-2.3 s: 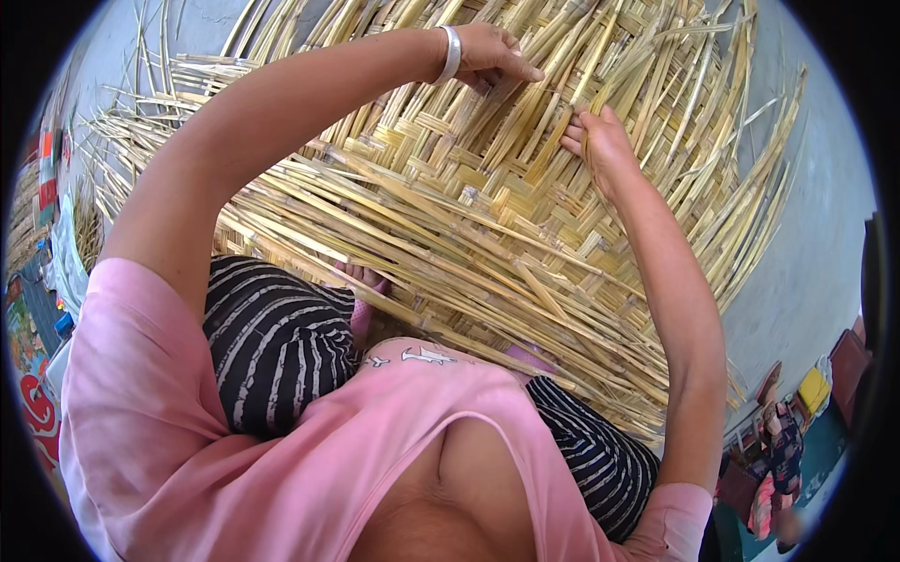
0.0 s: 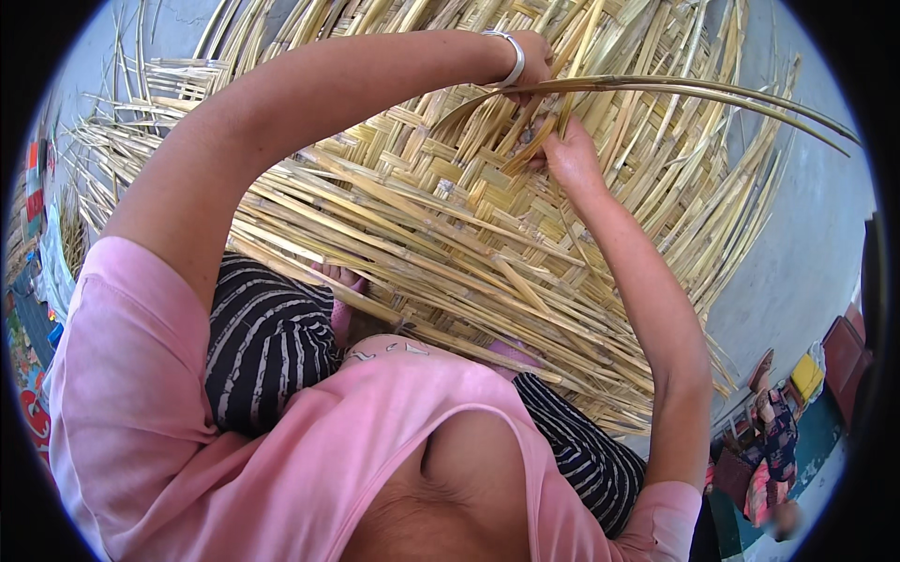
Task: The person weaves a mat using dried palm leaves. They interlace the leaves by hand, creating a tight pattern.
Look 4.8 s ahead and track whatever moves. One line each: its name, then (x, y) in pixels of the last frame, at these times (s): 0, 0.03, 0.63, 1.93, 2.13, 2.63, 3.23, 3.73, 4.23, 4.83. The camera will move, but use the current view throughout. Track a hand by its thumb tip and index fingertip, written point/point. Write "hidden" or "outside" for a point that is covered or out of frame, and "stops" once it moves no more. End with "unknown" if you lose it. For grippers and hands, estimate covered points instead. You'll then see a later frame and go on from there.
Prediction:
long dried palm leaf strip: (565, 110) (565, 110) (562, 109) (552, 80) (544, 72) (447, 19) (449, 54) (477, 64) (487, 68) (473, 104)
bunch of dried palm leaves: (605, 84) (604, 85) (565, 48) outside (477, 7) (477, 7) (477, 7) hidden hidden hidden
left hand: (555, 98)/(542, 85) (555, 98)/(542, 85) (571, 78)/(564, 78) outside outside outside (403, 50)/(388, 58) (438, 50)/(434, 46) (464, 58)/(456, 53) (447, 93)/(433, 85)
right hand: (541, 124)/(539, 115) (542, 125)/(540, 115) (529, 136)/(526, 130) (543, 137)/(532, 114) (550, 135)/(545, 104) (560, 106)/(562, 108) (584, 125)/(577, 108) (592, 123)/(583, 105) (594, 126)/(601, 142) (593, 177)/(599, 192)

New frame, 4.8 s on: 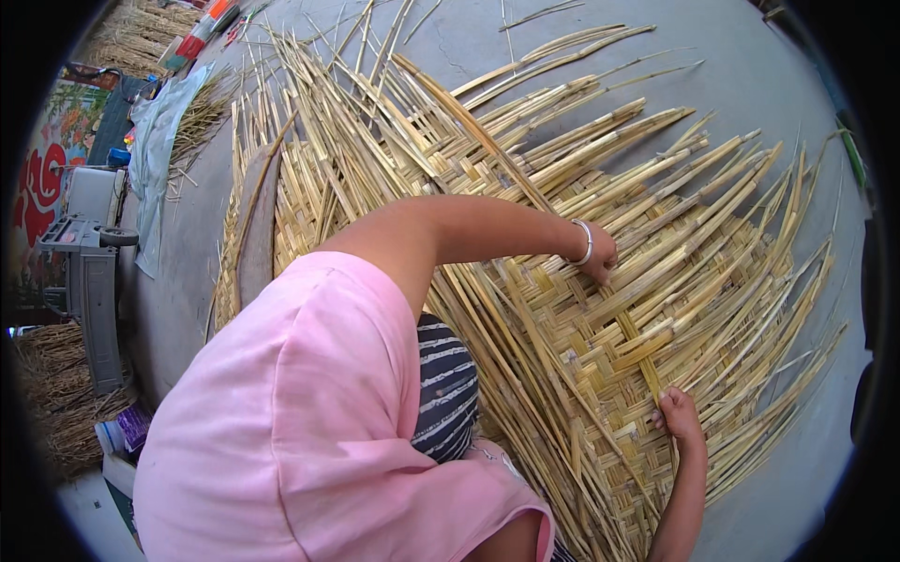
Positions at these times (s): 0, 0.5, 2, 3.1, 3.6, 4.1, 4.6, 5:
long dried palm leaf strip: (615, 302) (606, 294) (573, 267) (629, 277) (628, 279) (633, 288) (633, 287) (613, 267)
bunch of dried palm leaves: hidden hidden hidden (636, 202) (644, 211) (661, 217) (654, 213) (664, 219)
left hand: (606, 286)/(597, 272) (602, 281)/(592, 264) (552, 236)/(540, 222) (605, 242)/(586, 215) (623, 236)/(598, 216) (633, 261)/(621, 237) (626, 257)/(621, 235) (647, 218)/(641, 238)
right hand: (660, 392)/(658, 404) (642, 360)/(648, 372) (603, 303)/(610, 289) (607, 284)/(608, 299) (610, 286)/(608, 296) (611, 289)/(610, 302) (613, 289)/(611, 300) (600, 280)/(614, 269)

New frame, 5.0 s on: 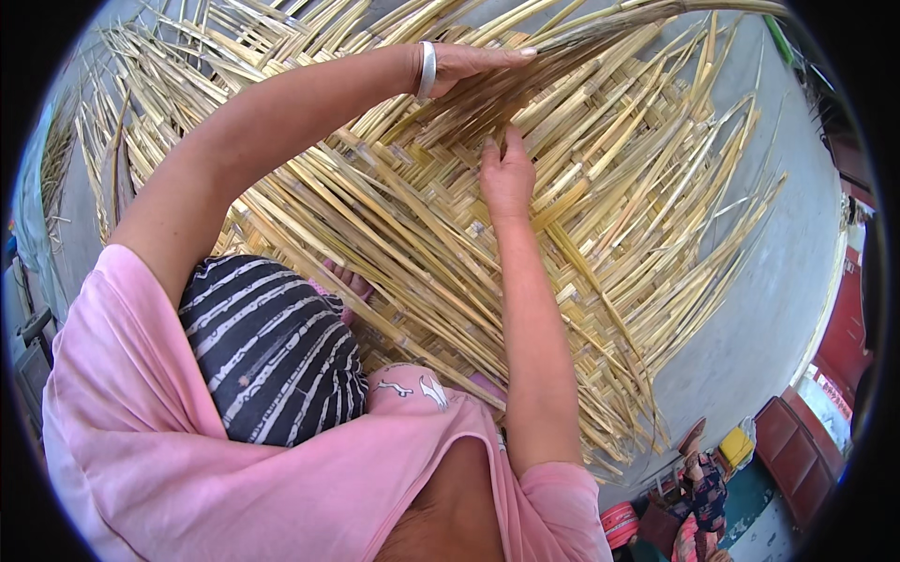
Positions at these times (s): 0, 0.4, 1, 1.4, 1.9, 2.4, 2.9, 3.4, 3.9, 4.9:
long dried palm leaf strip: (502, 124) (478, 58) (425, 82) (419, 89) (394, 70) (394, 66) (388, 63) (386, 51) (400, 55) (440, 50)
bunch of dried palm leaves: (555, 59) (536, 54) (501, 84) (501, 84) hidden hidden hidden hidden hidden hidden
left hand: (533, 59)/(530, 85) (494, 38)/(500, 35) (412, 67)/(419, 61) (405, 71)/(407, 62) (385, 60)/(391, 48) (373, 58)/(378, 51) (377, 46)/(373, 46) (362, 25)/(368, 31) (365, 24)/(369, 25) (409, 44)/(404, 25)
right hand: (490, 139)/(505, 125) (485, 140)/(497, 126) (494, 165)/(497, 137) (488, 178)/(487, 154) (403, 93)/(410, 77) (408, 85)/(414, 85) (410, 83)/(412, 83) (409, 77)/(418, 82) (417, 68)/(427, 74) (422, 83)/(432, 90)

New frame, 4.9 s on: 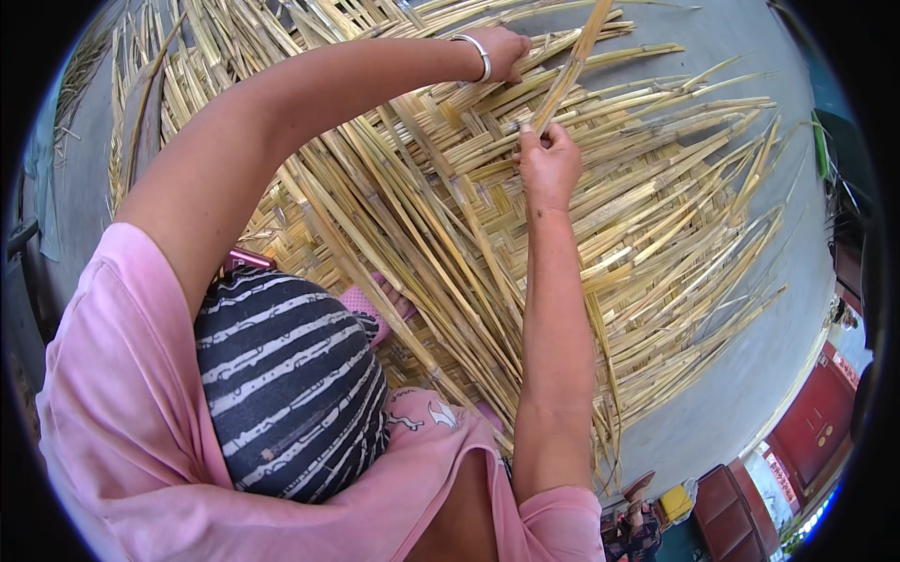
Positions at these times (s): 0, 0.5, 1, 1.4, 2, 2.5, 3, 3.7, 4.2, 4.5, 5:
long dried palm leaf strip: (551, 101) (557, 113) (562, 120) (543, 115) (501, 86) (481, 74) (463, 48) (535, 58) (545, 62) (522, 33) (467, 26)
bunch of dried palm leaves: (570, 56) (591, 68) (588, 66) (603, 64) (574, 65) (570, 69) hidden hidden hidden hidden hidden
left hand: (516, 76)/(517, 55) (522, 103)/(534, 88) (535, 110)/(518, 92) (559, 95)/(535, 101) (499, 72)/(508, 67) (467, 39)/(472, 31) (446, 15)/(448, 12) (521, 54)/(503, 40) (531, 45)/(530, 32) (548, 27)/(549, 24) (469, 1)/outside
right hand: (524, 127)/(528, 136) (527, 136)/(529, 147) (531, 135)/(527, 144) (517, 123)/(515, 136) (508, 124)/(517, 118) (514, 130)/(525, 116) (473, 76)/(487, 78) (498, 79)/(506, 85) (502, 77)/(509, 82) (488, 77)/(496, 71) (484, 76)/(495, 77)

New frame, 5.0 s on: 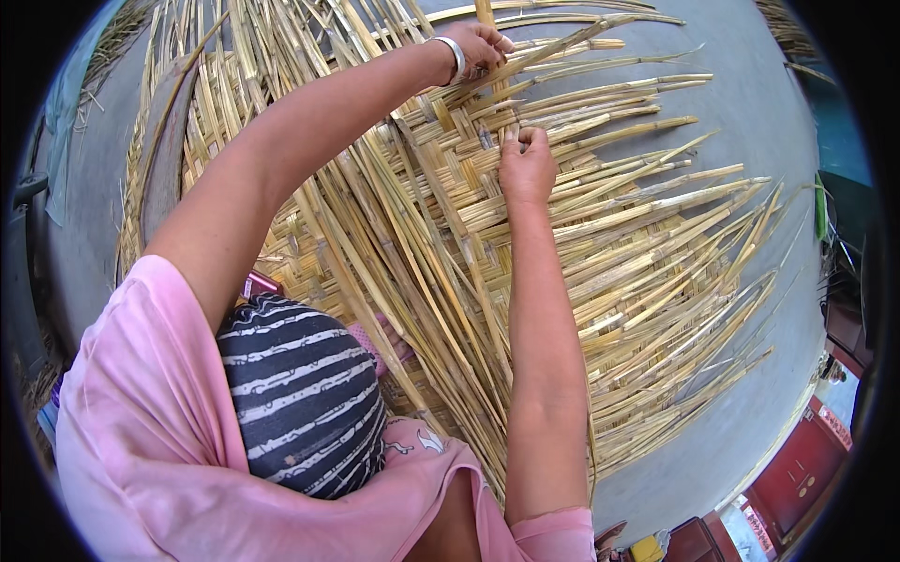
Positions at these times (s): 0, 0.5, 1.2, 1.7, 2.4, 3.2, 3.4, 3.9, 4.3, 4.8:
long dried palm leaf strip: (499, 84) (469, 67) (503, 40) (526, 60) (522, 62) (523, 64) (524, 68) (518, 68) (474, 51) (467, 72)
left hand: (504, 58)/(515, 49) (454, 39)/(461, 31) (480, 44)/(482, 40) (499, 64)/(484, 60) (490, 49)/(486, 45) (486, 59)/(488, 51) (482, 59)/(485, 53) (505, 55)/(497, 49) (479, 28)/(483, 23) (451, 22)/(453, 21)
right hand: (508, 137)/(518, 138) (506, 148)/(513, 137) (479, 63)/(480, 72) (488, 70)/(489, 78) (484, 70)/(486, 78) (485, 71)/(488, 79) (485, 73)/(489, 79) (481, 72)/(483, 74) (471, 76)/(471, 75) (470, 98)/(482, 80)

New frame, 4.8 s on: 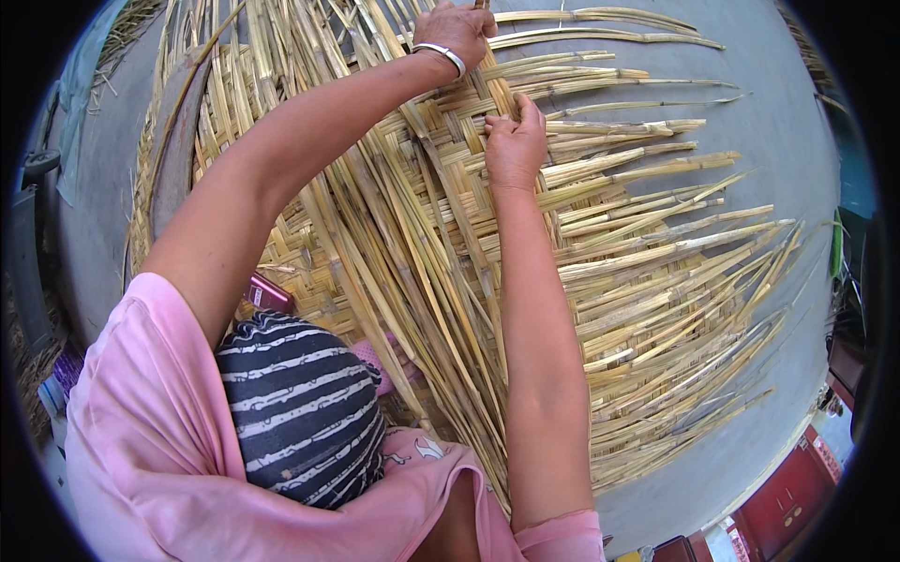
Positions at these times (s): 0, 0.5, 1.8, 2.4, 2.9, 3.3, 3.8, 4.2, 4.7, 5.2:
long dried palm leaf strip: (496, 84) (501, 104) (501, 104) (588, 434) (620, 371) (611, 274) (621, 303) (615, 317) (617, 310) (627, 326)
few dried palm leaves: hidden hidden hidden (630, 384) (641, 383) (649, 383) (646, 380) (649, 386) (649, 388) (653, 410)
left hand: (482, 29)/(485, 28) (475, 113)/(468, 93) (458, 108)/(487, 97) (578, 383)/(599, 372) (590, 375)/(583, 361) (605, 355)/(594, 352) (599, 367)/(586, 351) (600, 379)/(590, 362) (601, 366)/(588, 352) (587, 382)/(591, 375)
right hand: (498, 114)/(512, 95) (504, 180)/(511, 150) (577, 446)/(574, 437) (600, 483)/(600, 473) (683, 478)/(699, 472) (612, 397)/(626, 387) (614, 397)/(617, 387) (638, 385)/(641, 373) (632, 384)/(630, 378) (638, 413)/(634, 409)

